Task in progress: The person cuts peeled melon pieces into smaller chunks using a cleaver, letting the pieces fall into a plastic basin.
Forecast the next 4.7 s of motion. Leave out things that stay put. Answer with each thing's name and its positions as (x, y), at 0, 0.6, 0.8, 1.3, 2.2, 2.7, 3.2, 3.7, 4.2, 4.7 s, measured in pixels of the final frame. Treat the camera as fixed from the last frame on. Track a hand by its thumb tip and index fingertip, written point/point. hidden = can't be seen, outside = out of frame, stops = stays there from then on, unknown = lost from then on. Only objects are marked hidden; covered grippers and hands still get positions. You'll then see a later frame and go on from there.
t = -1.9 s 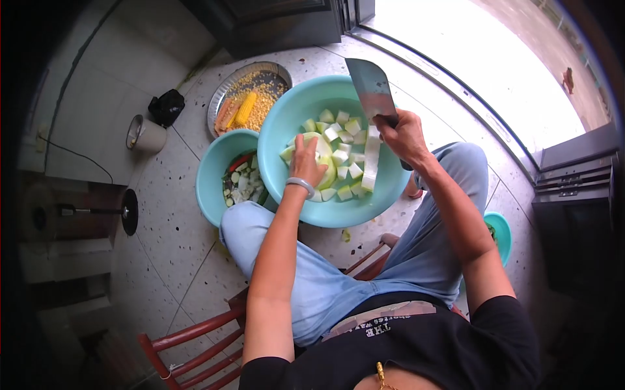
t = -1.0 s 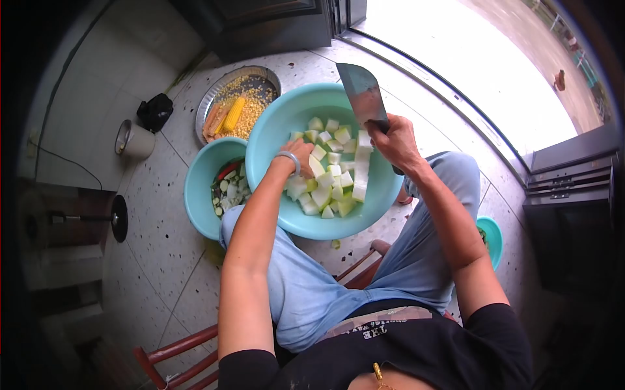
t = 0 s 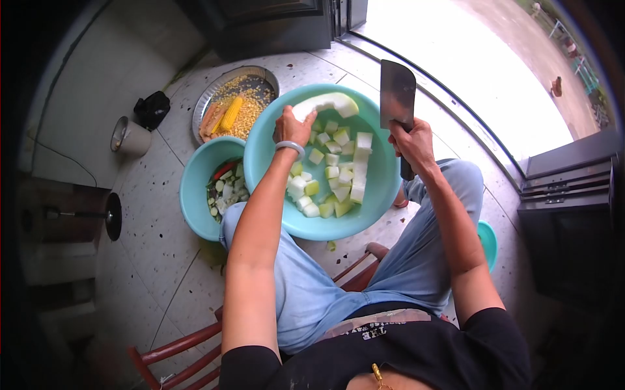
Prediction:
steel cleaver with black handle: (397, 100) (390, 99) (390, 99) (391, 101) (370, 98) (336, 98) (308, 139) (309, 142) (308, 137) (300, 151)
curved peeled melon slice: (322, 101) (309, 146) (302, 132) (297, 153) (316, 154) (303, 169) (295, 157) (296, 163) (312, 170) (297, 160)
left hand: (312, 113)/(296, 111) (292, 151)/(288, 153) (286, 140)/(277, 139) (286, 165)/(282, 168) (308, 172)/(304, 174) (309, 167)/(318, 167) (306, 163)/(288, 164) (305, 171)/(291, 169) (320, 175)/(311, 166) (303, 167)/(289, 164)
right hand: (393, 121)/(391, 131) (387, 123)/(384, 129) (387, 122)/(384, 129) (387, 123)/(383, 128) (345, 136)/(353, 123) (318, 143)/(323, 130) (335, 164)/(336, 160) (333, 167)/(334, 163) (329, 165)/(330, 166) (327, 170)/(322, 161)

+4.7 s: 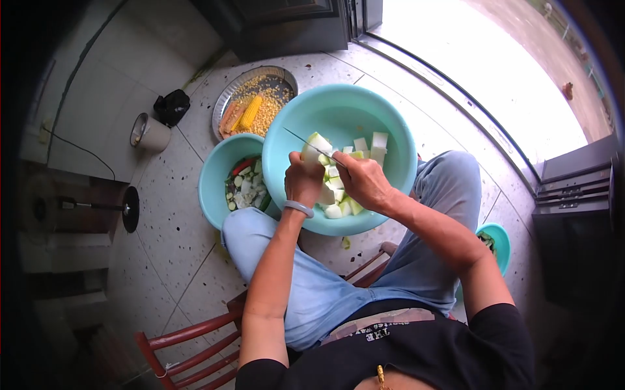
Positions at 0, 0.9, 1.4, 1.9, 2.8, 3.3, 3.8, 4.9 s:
steel cleaver with black handle: (315, 147) (311, 154) (329, 136) (351, 127) (332, 151) (311, 158) (322, 154) (307, 156)
curved peeled melon slice: (312, 156) (313, 160) (321, 167) (327, 164) (316, 160) (315, 161) (318, 165) (310, 156)
left hand: (318, 163)/(305, 160) (318, 167)/(309, 170) (330, 175)/(317, 158) (335, 178)/(321, 168) (325, 170)/(316, 158) (324, 174)/(309, 163) (322, 177)/(311, 160) (316, 165)/(306, 156)
right hand: (341, 166)/(336, 157) (338, 172)/(335, 167) (330, 163)/(334, 164) (338, 143)/(342, 147) (349, 166)/(349, 162) (338, 172)/(335, 165) (348, 168)/(347, 166) (338, 174)/(329, 163)

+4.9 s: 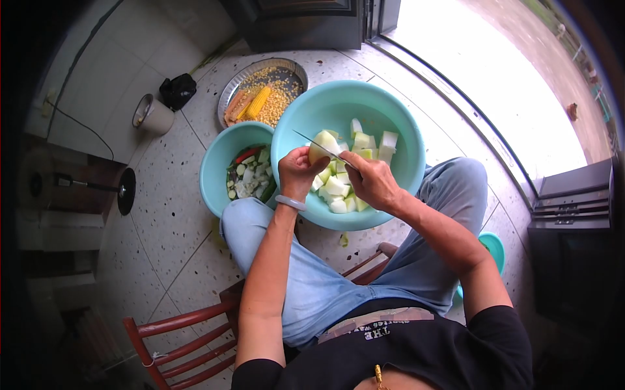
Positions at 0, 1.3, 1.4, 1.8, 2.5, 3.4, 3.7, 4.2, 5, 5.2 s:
steel cleaver with black handle: (321, 147) (347, 128) (345, 131) (328, 139) (338, 147) (392, 97) (402, 84) (426, 81) (390, 91) (387, 92)
curved peeled melon slice: (387, 149) (387, 149) (387, 149) (387, 149) (387, 149) (387, 149) (387, 149) (405, 146) (257, 138) (250, 136)
left hand: (328, 158)/(318, 148) (321, 153)/(315, 146) (323, 153)/(317, 146) (328, 153)/(318, 148) (323, 148)/(315, 138) (362, 169)/(348, 155) (379, 148)/(371, 129) (380, 143)/(369, 120) (267, 137)/(274, 137) (261, 133)/(269, 132)
right hand: (350, 168)/(343, 157) (367, 156)/(357, 139) (365, 157)/(356, 142) (353, 166)/(346, 154) (358, 168)/(353, 161) (397, 122)/(393, 119) (402, 112)/(399, 113) (416, 103)/(415, 104) (388, 118)/(388, 117) (385, 118)/(385, 117)

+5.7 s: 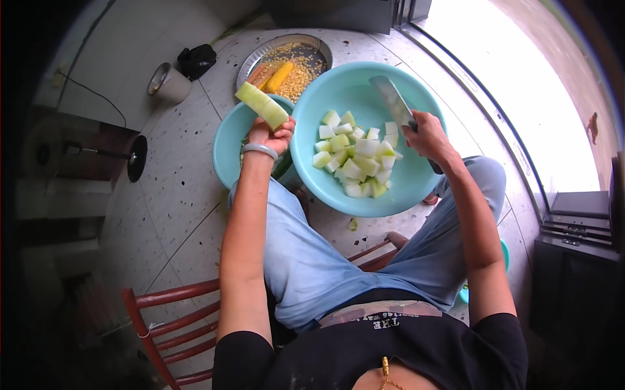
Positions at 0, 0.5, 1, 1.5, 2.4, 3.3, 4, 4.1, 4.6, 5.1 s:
steel cleaver with black handle: (394, 101) (392, 127) (384, 119) (371, 107) (388, 113) (362, 125) (343, 111) (345, 112) (362, 101) (343, 111)
curved peeled melon slice: (262, 105) (262, 109) (274, 110) (287, 109) (311, 114) (292, 118) (318, 115) (320, 115) (305, 112) (316, 114)
left hand: (270, 106)/(282, 111) (263, 107)/(270, 108) (267, 103)/(270, 101) (295, 97)/(287, 99) (313, 101)/(304, 99) (297, 105)/(290, 104) (320, 110)/(311, 106) (322, 112)/(313, 108) (312, 102)/(311, 105) (323, 108)/(318, 109)
right hand: (406, 128)/(402, 119) (405, 148)/(404, 140) (405, 139)/(395, 131) (381, 135)/(378, 119) (404, 136)/(400, 131) (386, 141)/(382, 139) (371, 136)/(367, 123) (373, 137)/(369, 125) (374, 130)/(372, 121) (366, 138)/(364, 127)

